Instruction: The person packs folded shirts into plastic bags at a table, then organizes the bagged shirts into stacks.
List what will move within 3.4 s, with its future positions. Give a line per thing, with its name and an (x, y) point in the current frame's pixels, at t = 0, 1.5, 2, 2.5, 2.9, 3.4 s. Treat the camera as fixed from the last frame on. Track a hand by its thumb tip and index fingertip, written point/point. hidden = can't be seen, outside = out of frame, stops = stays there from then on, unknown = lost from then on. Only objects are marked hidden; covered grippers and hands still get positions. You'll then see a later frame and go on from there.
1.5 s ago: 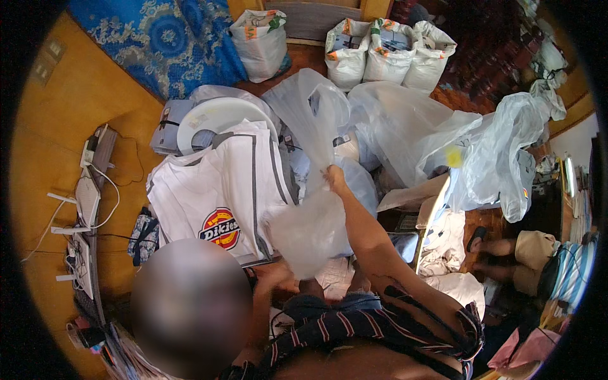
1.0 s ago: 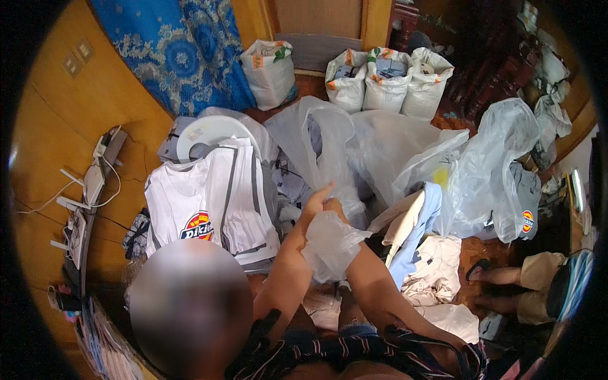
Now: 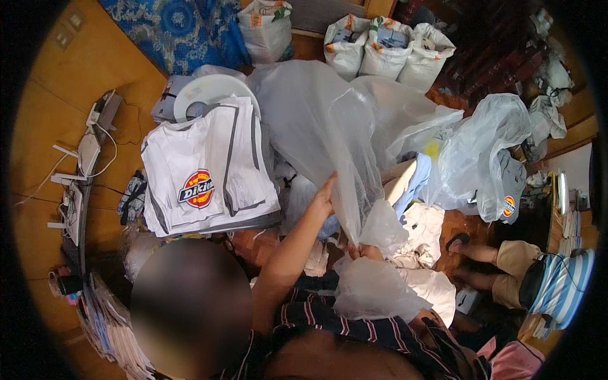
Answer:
large translucent plastic bag: (337, 176) (297, 218) (303, 213) (301, 241) (321, 242) (329, 237)
left hand: (333, 172)/(346, 178) (236, 245)/(238, 240) (239, 260)/(239, 254) (230, 262)/(237, 260) (253, 240)/(252, 230) (279, 240)/(281, 220)
right hand: (357, 256)/(358, 266) (405, 215)/(401, 200) (330, 211)/(331, 190) (352, 261)/(362, 228) (342, 265)/(343, 243) (402, 310)/(403, 296)

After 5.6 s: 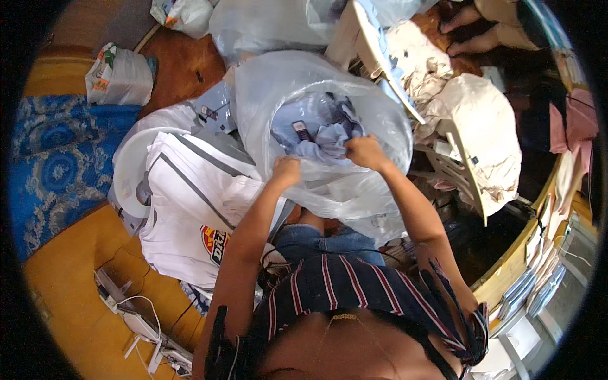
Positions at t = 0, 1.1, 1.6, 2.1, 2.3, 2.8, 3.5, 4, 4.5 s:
large translucent plastic bag: (318, 142) outside stops
loose light blue shirt: (323, 138) (540, 199) (518, 211) (505, 202) (431, 218) outside (544, 218) (418, 158) (468, 150)

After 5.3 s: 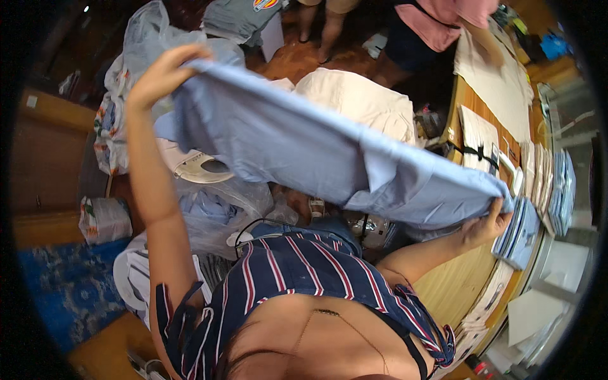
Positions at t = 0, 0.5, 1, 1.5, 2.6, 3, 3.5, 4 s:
large translucent plastic bag: (219, 211) (219, 211) (214, 219) (206, 210) (214, 203) stops
loose light blue shirt: (333, 157) (335, 119) (299, 136) stops
loose light blue shirt: (209, 204) (209, 204) (221, 212) (202, 231) (330, 120) (286, 69) (355, 105) (410, 78)
left hand: (188, 71)/(205, 57) (204, 188)/(210, 188) (220, 253)/(219, 249) (200, 234)/(201, 230) (302, 146)/(258, 88) outside (259, 126)/(288, 74) outside
right hand: (497, 192)/(505, 187) (351, 128)/(345, 124) (222, 210)/(233, 190) (206, 250)/(200, 233) (385, 132)/(401, 87) (445, 189)/(519, 106) (478, 34)/outside (544, 139)/(550, 118)

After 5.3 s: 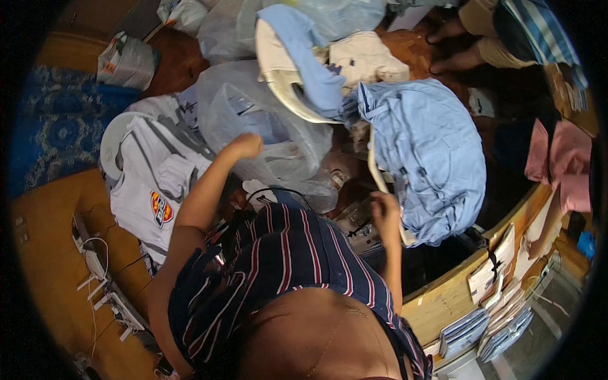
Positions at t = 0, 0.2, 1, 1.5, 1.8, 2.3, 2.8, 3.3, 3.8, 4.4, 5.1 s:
large translucent plastic bag: (268, 128) (262, 129) (292, 146) (299, 147) (299, 147) (299, 147) (299, 147) (299, 147) (299, 147) hidden hidden
bagged folded blue shirt: hidden (262, 125) (288, 138) (316, 178) (308, 175) (313, 179) (373, 304) (390, 322) (390, 326) (389, 324) (406, 320)
left hand: (262, 151)/(259, 151) (259, 136)/(259, 129) (274, 152)/(278, 145) (310, 181)/(319, 177) (281, 170)/(285, 162) (303, 172)/(301, 164) (353, 339)/(373, 323) (382, 319)/(398, 321) (397, 327)/(411, 326) (417, 314)/(427, 316) (479, 259)/(487, 257)
right hand: (377, 206)/(376, 196) (293, 193)/(283, 180) (314, 220)/(318, 207) (320, 273)/(333, 262) (314, 281)/(320, 275) (298, 289)/(307, 284) (357, 318)/(372, 317) (371, 342)/(374, 346) (397, 329)/(401, 335) (392, 329)/(397, 335) (380, 329)/(385, 332)

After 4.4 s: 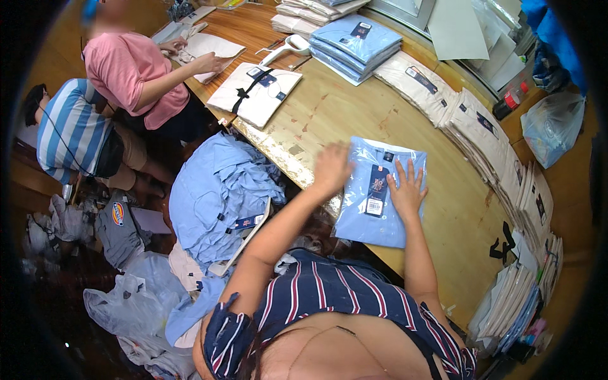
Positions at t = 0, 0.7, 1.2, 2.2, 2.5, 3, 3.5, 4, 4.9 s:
bagged folded blue shirt: (382, 193) (363, 180) (313, 120) (309, 108) stops
stack of bagged blue shirts: (518, 318) (518, 318) (518, 318) (518, 318) (518, 324) (532, 326) hidden hidden hidden
tied bundle of bagged beige shirts: (551, 261) (551, 261) (551, 261) (551, 261) (551, 261) (551, 261) (551, 261) (548, 271) (526, 218)
left hand: (352, 165)/(350, 145) (255, 126)/(248, 117) (312, 133)/(315, 117) (463, 288)/(475, 275) (476, 309)/(490, 298) (468, 295)/(480, 283) (466, 278)/(478, 268) (552, 267)/(549, 266) (534, 216)/(529, 208)
right hand: (390, 180)/(399, 163) (389, 205)/(395, 192) (414, 268)/(431, 262) (494, 363)/(489, 356) (510, 346)/(505, 339) (522, 343)/(522, 339) unknown

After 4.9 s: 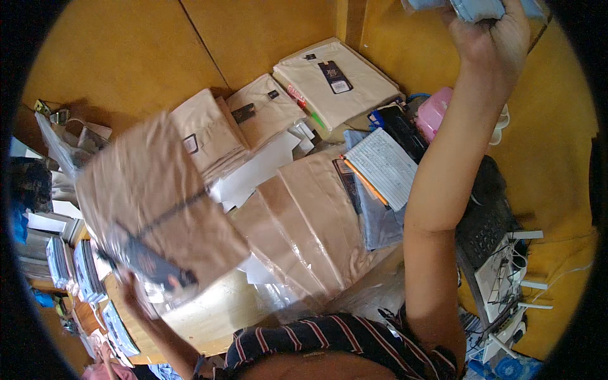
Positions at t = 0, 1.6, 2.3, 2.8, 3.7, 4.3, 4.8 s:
stack of bagged blue shirts: (470, 8) (271, 123) stops
tied bundle of bagged beige shirts: (161, 214) (181, 298) stops
stack of bagged beige shirts: (304, 226) (308, 218) (287, 251) (291, 249) (274, 256) (274, 252) (269, 255)
bagged folded blue shirt: (377, 209) (377, 209) (375, 157) (333, 73) (275, 104) (334, 41) (316, 61)
left hand: (124, 257)/(127, 248) (299, 219)/(281, 206) (260, 262)/(242, 247) (265, 271)/(241, 258) (247, 279)/(248, 269) (246, 277)/(249, 270) (242, 281)/(244, 273)
right hand: outside (343, 275)/(334, 257) (463, 126)/(466, 108) (362, 87)/(346, 79) (305, 142)/(313, 141) (373, 47)/(386, 42) (343, 91)/(353, 104)

